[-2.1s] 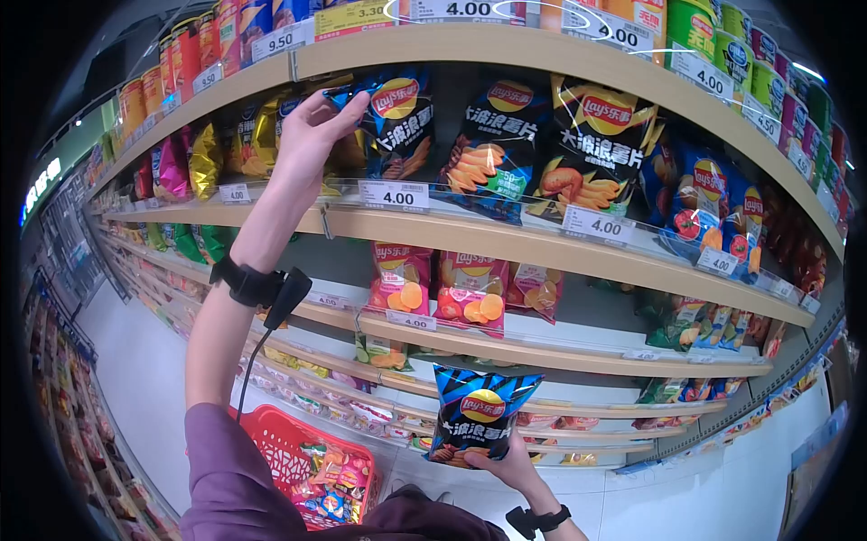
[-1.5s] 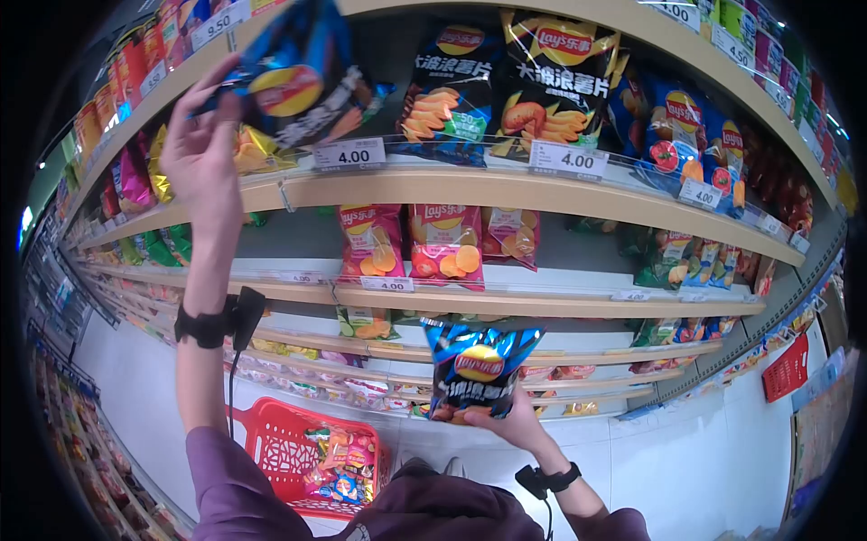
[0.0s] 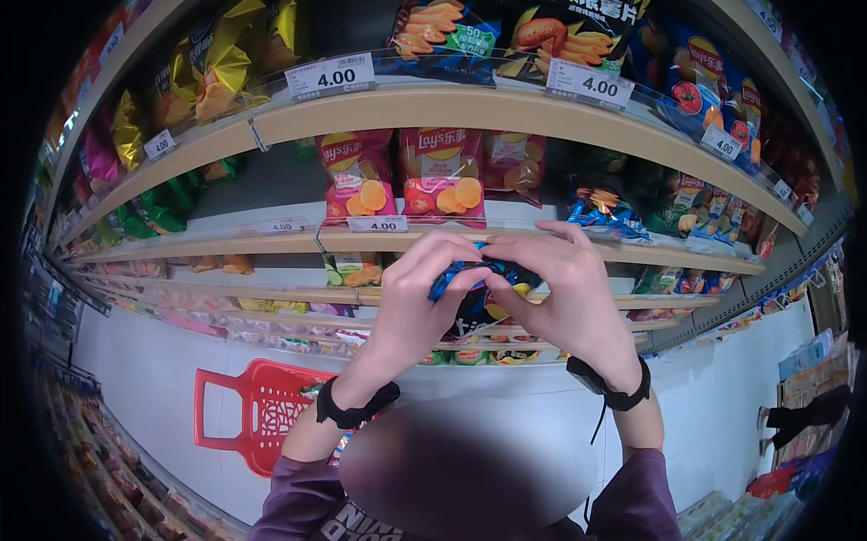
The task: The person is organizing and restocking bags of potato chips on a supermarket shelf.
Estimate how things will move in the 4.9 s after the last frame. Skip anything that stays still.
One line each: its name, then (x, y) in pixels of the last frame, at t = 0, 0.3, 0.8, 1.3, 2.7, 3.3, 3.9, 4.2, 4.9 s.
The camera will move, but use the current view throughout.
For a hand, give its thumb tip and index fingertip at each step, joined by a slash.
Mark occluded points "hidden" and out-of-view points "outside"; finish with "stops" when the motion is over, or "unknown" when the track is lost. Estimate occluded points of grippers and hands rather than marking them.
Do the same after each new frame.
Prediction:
blue and black Lay's chip bag: (481, 291) (481, 293) (451, 315) (449, 335) (464, 311) (462, 356) (406, 361) (351, 349) (322, 337)
left hand: (475, 269)/(471, 254) (461, 311)/(430, 250) (385, 318)/(404, 309) (376, 327)/(387, 336) (383, 328)/(393, 342) (467, 391)/(449, 323) (429, 384)/(411, 347) (380, 378)/(367, 344) (328, 356)/(321, 328)
right hand: (496, 280)/(500, 256) (516, 249)/(522, 243) (531, 278)/(520, 288) (521, 311)/(516, 319) (545, 304)/(535, 318) (489, 340)/(494, 338) (404, 332)/(407, 319) (348, 320)/(353, 317) (324, 76)/(347, 35)

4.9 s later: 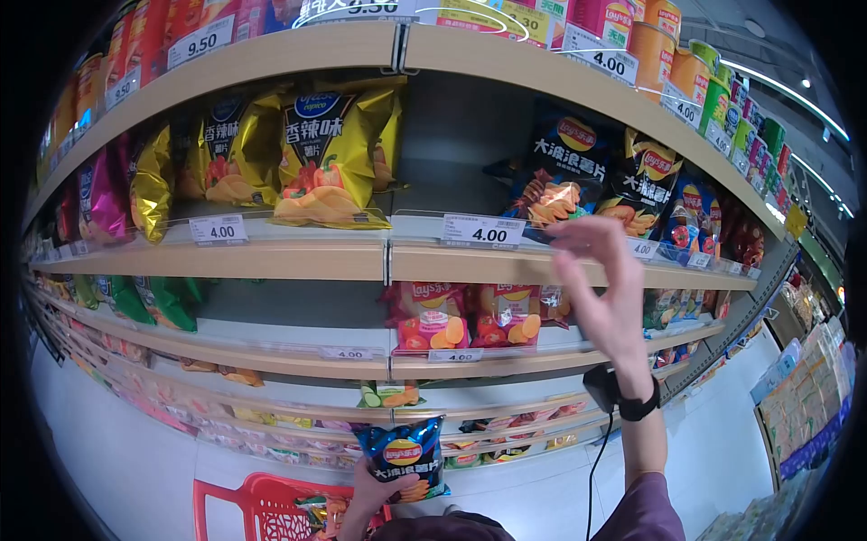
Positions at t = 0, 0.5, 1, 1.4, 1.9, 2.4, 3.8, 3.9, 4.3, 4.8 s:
blue and black Lay's chip bag: (404, 460) (387, 411) (403, 437) (393, 438) (390, 440) (399, 433) (330, 326) stops
blue and black Lay's chip bag: (561, 172) (561, 172) (560, 176) (513, 176) (501, 177) (507, 178) (453, 394) (454, 394) (428, 424) (439, 432)
left hand: (415, 476)/(391, 451) (399, 440)/(364, 396) (414, 460)/(380, 420) (405, 462)/(373, 424) (402, 460)/(374, 428) (373, 426)/(374, 411) (304, 300)/(294, 276) (334, 375)/(319, 335) (436, 457)/(408, 413) (444, 465)/(423, 422)
right hand: (554, 257)/(570, 226) (459, 361)/(475, 298) (567, 205)/(613, 187) (520, 188)/(575, 160) (490, 183)/(501, 182) (551, 180)/(525, 180) (466, 437)/(490, 392) (461, 441)/(488, 391) (463, 418)/(479, 361) (453, 394)/(468, 384)

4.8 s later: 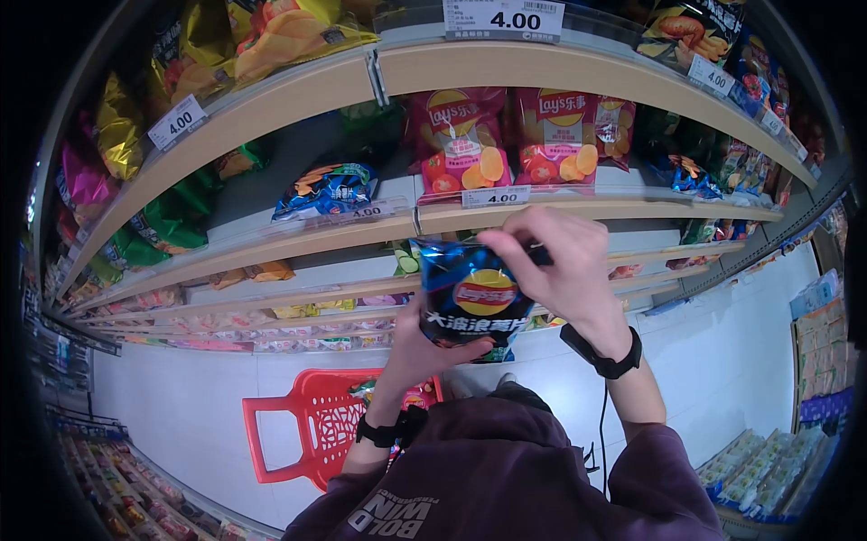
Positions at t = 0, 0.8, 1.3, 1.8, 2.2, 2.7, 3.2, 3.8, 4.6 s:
blue and black Lay's chip bag: (477, 300) (437, 299) (447, 324) (437, 326) (334, 307) (247, 213) (239, 212) stops
left hand: (488, 343)/(459, 287) (477, 343)/(451, 296) (474, 358)/(449, 316) (466, 366)/(441, 320) (330, 340)/(331, 320) (234, 196)/(231, 192) (216, 194)/(222, 189) (286, 244)/(339, 215) (437, 11)/(552, 38)
right hand: (492, 245)/(511, 229) (468, 303)/(476, 266) outside outside (579, 10)/outside (579, 17)/outside outside outside outside

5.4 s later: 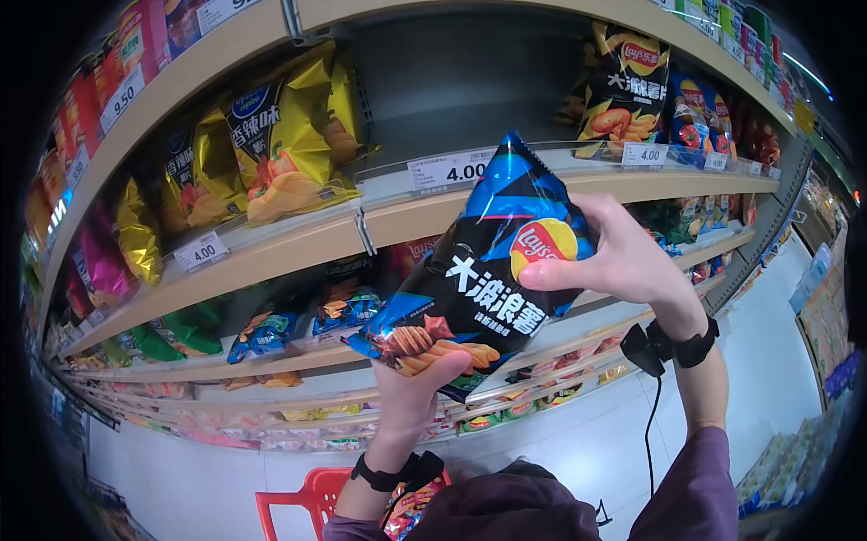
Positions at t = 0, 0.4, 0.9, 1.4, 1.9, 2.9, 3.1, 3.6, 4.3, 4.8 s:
blue and black Lay's chip bag: (267, 333) (267, 333) (267, 333) (267, 333) (267, 333) (267, 333) (267, 333) (247, 331) (256, 327) (371, 382)
blue and black Lay's chip bag: (481, 277) (494, 242) (455, 251) (450, 81) (422, 92) (431, 87) stops
left hand: (463, 359)/(434, 327) (477, 336)/(445, 296) (463, 284)/(422, 237) (342, 242)/(349, 207) (322, 209)/(315, 181) (407, 105)/(366, 101) (369, 116)/(340, 98) (287, 312)/(262, 304) (230, 368)/(225, 351) (414, 475)/(417, 453)
right hand: (527, 282)/(517, 233) (490, 293)/(480, 231) (466, 290)/(478, 197) (464, 61)/(453, 81) (433, 118)/(424, 91) (441, 77)/(454, 48) (467, 66)/(479, 51) (485, 329)/(483, 315) (413, 394)/(406, 361) (366, 399)/(356, 364)

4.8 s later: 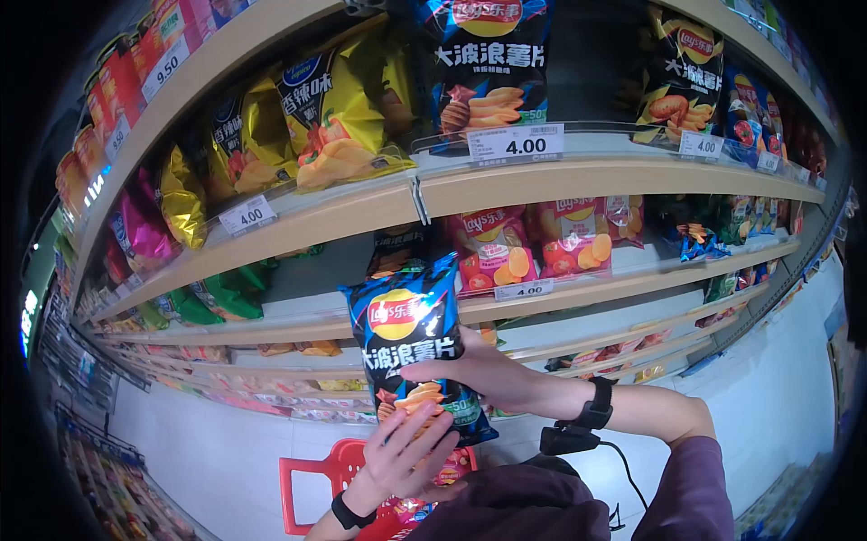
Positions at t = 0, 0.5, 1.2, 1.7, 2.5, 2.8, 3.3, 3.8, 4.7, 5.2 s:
blue and black Lay's chip bag: (413, 354) (463, 304) (514, 158) (509, 49) (491, 61) (497, 55) (489, 61) stops
blue and black Lay's chip bag: (488, 68) (488, 68) (499, 31) hidden hidden hidden hidden hidden hidden hidden
left hand: (444, 454)/(451, 431) (479, 356)/(463, 309) (468, 122)/(497, 140) (485, 20)/(496, 40) (512, 29)/(474, 22) outside/(496, 6) (494, 9)/(485, 7) (503, 53)/(489, 27) (482, 82)/(468, 42) (480, 100)/(460, 47)
right hand: (407, 371)/(399, 335) (505, 267)/(510, 214) (521, 67)/(529, 53) (535, 60)/(522, 64) (541, 34)/(516, 39) outside/(501, 6) outside (500, 73)/(521, 18) (504, 92)/(505, 43) (510, 97)/(514, 36)

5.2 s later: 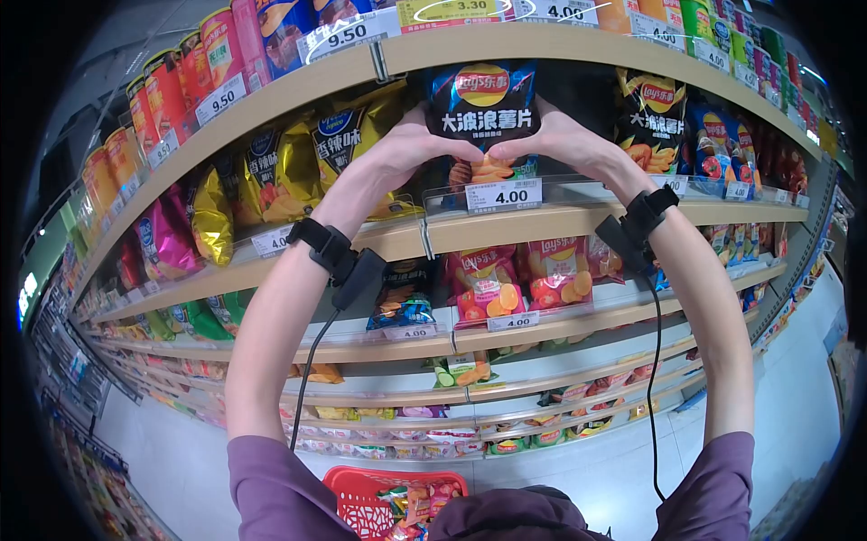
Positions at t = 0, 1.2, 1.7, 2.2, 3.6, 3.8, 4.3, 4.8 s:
blue and black Lay's chip bag: (485, 130) (487, 130) (488, 130) (487, 129) (505, 119) stops
black and gold Lay's chip bag: (650, 124) (650, 124) (650, 124) (650, 124) (649, 124) (648, 126) (669, 126) (681, 129)
left hand: (476, 160)/(462, 114) (488, 154)/(451, 100) (493, 146)/(457, 100) (489, 143)/(444, 101) (679, 134)/(644, 113) (677, 132)/(649, 117) (686, 106)/(666, 114) (712, 160)/(667, 141)
right hand: (498, 158)/(505, 103) (504, 149)/(517, 89) (507, 152)/(520, 95) (513, 137)/(530, 91) (675, 117)/(665, 114) (671, 90)/(657, 98) (680, 160)/(662, 111) (695, 156)/(672, 110)

